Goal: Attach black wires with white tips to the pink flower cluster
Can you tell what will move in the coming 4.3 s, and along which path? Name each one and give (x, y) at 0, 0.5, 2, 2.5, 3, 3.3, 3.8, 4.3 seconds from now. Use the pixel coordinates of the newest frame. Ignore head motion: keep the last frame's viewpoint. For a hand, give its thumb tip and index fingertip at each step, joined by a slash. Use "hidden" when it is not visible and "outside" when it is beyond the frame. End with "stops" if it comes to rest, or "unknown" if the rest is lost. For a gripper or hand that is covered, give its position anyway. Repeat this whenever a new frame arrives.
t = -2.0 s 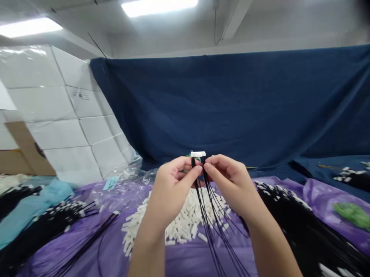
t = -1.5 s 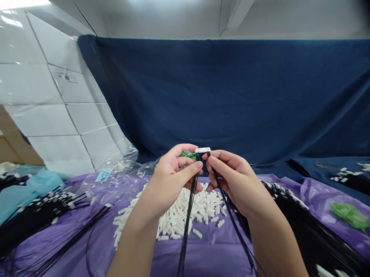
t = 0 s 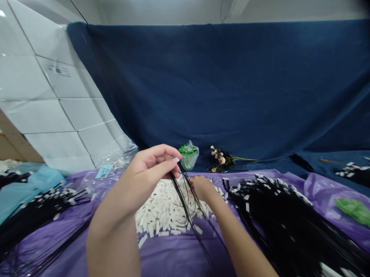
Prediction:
black wire bundle with white connector: (182, 187) (179, 188) (187, 195) (188, 195) (181, 196) (177, 192) (179, 191) (185, 200)
small white connector housing: hidden (193, 163) (193, 149) (194, 148) (195, 150) (188, 146) (189, 145) (198, 155)
left hand: (178, 160)/(182, 159) (178, 159)/(180, 166) (187, 145)/(187, 157) (190, 144)/(190, 157) (188, 144)/(189, 162) (183, 141)/(185, 157) (183, 139)/(187, 156) (196, 148)/(196, 169)
right hand: (187, 188)/(190, 186) (194, 159)/(191, 159) (177, 185)/(187, 186) (183, 181)/(195, 183) (187, 179)/(193, 184) (210, 175)/(207, 175) (307, 124)/(277, 145) (203, 149)/(204, 159)

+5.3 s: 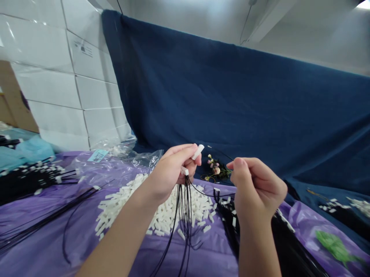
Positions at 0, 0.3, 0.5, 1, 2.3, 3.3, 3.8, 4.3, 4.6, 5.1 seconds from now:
black wire bundle with white connector: (185, 196) (185, 197) (186, 197) (184, 200) (182, 180) (185, 190) (187, 192) (187, 193) (188, 194) (192, 199)
small white connector housing: (198, 152) (199, 151) (200, 152) (201, 158) (179, 139) (194, 149) (198, 154) (199, 154) (200, 156) (210, 159)
left hand: (198, 145)/(196, 164) (199, 146)/(197, 165) (201, 146)/(198, 165) (205, 154)/(197, 173) (182, 134)/(182, 148) (195, 144)/(196, 160) (198, 148)/(200, 162) (199, 148)/(202, 163) (203, 150)/(202, 166) (213, 154)/(211, 172)
right hand: (238, 160)/(229, 170) (231, 162)/(223, 171) (230, 161)/(226, 173) (221, 168)/(218, 172) (200, 170)/(200, 174) (248, 156)/(247, 151) (216, 164)/(217, 169) (219, 162)/(219, 167) (223, 163)/(220, 165) (223, 161)/(217, 160)

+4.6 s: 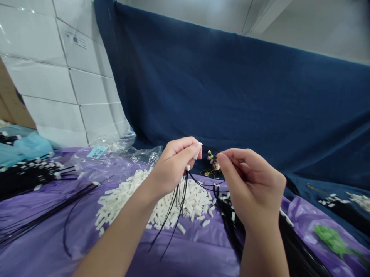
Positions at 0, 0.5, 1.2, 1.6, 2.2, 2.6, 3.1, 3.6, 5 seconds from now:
black wire bundle with white connector: (184, 189) (188, 195) (185, 177) (186, 174) (185, 176) (185, 182) (188, 187) (186, 188) (184, 173)
small white connector housing: (198, 150) (208, 153) (179, 138) (181, 139) (185, 141) (191, 145) (196, 150) (198, 153) (180, 138)
left hand: (200, 144)/(199, 161) (211, 148)/(209, 167) (181, 133)/(184, 141) (183, 134)/(186, 144) (189, 135)/(189, 146) (195, 141)/(193, 152) (199, 145)/(197, 157) (201, 146)/(198, 161) (183, 133)/(185, 144)
right hand: (221, 158)/(218, 160) (222, 155)/(215, 154) (190, 175)/(187, 174) (197, 165)/(196, 174) (269, 149)/(268, 138) (330, 148)/(318, 140) (219, 155)/(214, 158) (218, 158)/(213, 157) (193, 173)/(188, 178)

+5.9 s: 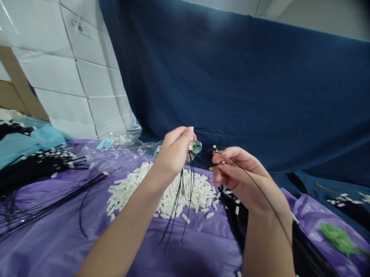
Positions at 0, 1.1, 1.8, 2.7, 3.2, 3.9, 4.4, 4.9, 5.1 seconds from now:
black wire bundle with white connector: (190, 169) (197, 175) (198, 176) (202, 178) (203, 172) (191, 161) (192, 163) (191, 163) (184, 160)
small white connector housing: (191, 133) (204, 139) (206, 141) (212, 146) (207, 143) (183, 126) (186, 127) (185, 127) (176, 123)
left hand: (193, 128)/(195, 141) (206, 134)/(206, 148) (208, 134)/(207, 149) (217, 139)/(213, 156) (211, 136)/(208, 151) (185, 120)/(187, 132) (187, 121)/(192, 133) (185, 122)/(189, 133) (178, 119)/(181, 130)
right hand: (225, 161)/(221, 158) (235, 147)/(234, 154) (234, 147)/(231, 153) (228, 149)/(226, 152) (228, 148)/(232, 145) (195, 174)/(191, 181) (197, 170)/(197, 185) (211, 169)/(210, 173) (239, 172)/(235, 169)

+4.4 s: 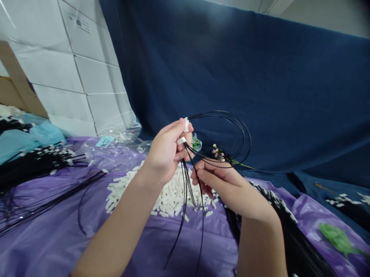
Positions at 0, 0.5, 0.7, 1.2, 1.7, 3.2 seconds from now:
black wire bundle with white connector: (192, 162) (190, 161) (183, 158) (185, 163) (193, 169) (201, 177)
small white connector housing: (186, 125) (184, 124) (176, 121) (189, 129) (200, 139) (210, 148)
left hand: (187, 119)/(191, 131) (185, 119)/(189, 130) (178, 116)/(181, 128) (192, 124)/(192, 136) (203, 133)/(200, 148) (216, 142)/(208, 158)
right hand: (197, 169)/(196, 183) (211, 168)/(209, 172) (240, 171)/(235, 168) (331, 210)/(325, 207) (262, 156)/(257, 150) (225, 149)/(218, 153)

